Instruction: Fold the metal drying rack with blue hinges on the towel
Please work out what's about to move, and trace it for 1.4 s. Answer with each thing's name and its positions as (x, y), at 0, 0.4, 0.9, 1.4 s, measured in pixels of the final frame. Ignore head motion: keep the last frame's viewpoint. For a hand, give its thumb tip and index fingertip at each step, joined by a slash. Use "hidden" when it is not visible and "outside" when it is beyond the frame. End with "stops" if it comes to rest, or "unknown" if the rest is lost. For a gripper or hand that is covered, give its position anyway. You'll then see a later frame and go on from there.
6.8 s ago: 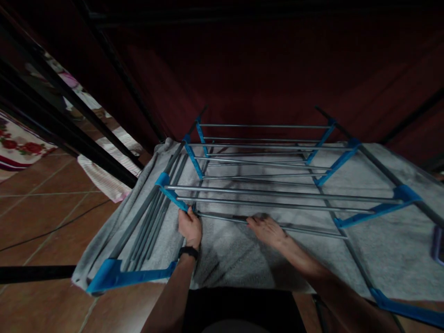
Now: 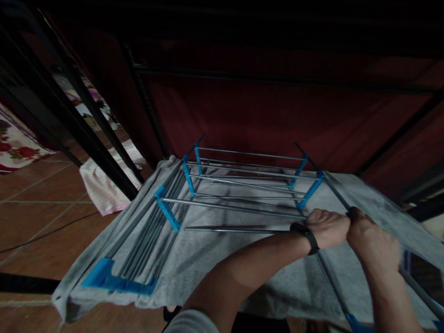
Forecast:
left hand: (345, 231)/(343, 230) (341, 235)/(330, 237) (316, 233)/(316, 232) (320, 232)/(316, 224)
right hand: (352, 217)/(351, 220) (355, 218)/(353, 219) (348, 218)/(348, 212) (343, 217)/(351, 211)

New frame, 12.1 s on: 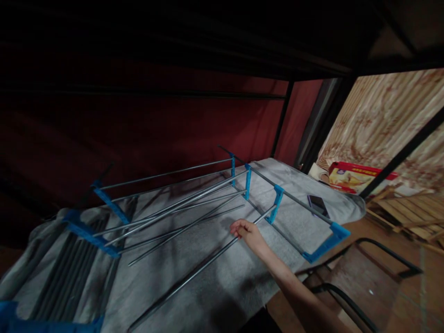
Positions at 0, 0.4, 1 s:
silver metal rod: (212, 259) (219, 252) (219, 252)
right hand: (235, 230)/(231, 231) (239, 244)/(233, 245) (260, 248)/(257, 256)

